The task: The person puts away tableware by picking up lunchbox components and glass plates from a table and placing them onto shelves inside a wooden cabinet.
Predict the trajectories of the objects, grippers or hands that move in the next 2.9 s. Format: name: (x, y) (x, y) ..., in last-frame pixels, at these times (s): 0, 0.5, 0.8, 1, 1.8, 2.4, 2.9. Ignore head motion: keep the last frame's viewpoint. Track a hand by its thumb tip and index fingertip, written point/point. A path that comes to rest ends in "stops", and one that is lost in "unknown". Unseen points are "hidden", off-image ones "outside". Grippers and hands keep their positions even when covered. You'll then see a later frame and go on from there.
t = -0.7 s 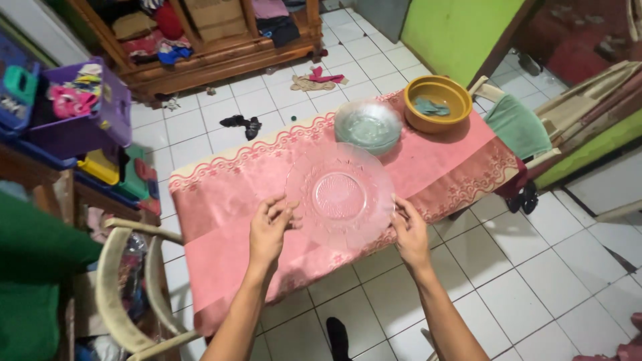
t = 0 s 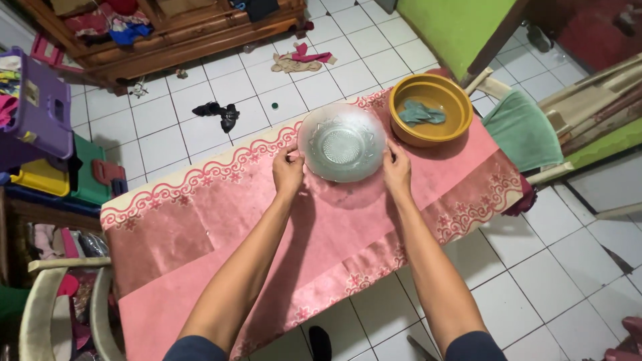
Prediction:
left hand: (301, 156)/(297, 146) (304, 156)/(299, 147) (304, 156)/(298, 147) (308, 162)/(301, 145) outside outside outside
right hand: (387, 150)/(387, 138) (384, 149)/(386, 136) (382, 149)/(385, 137) (383, 150)/(386, 137) outside/(149, 354) outside outside

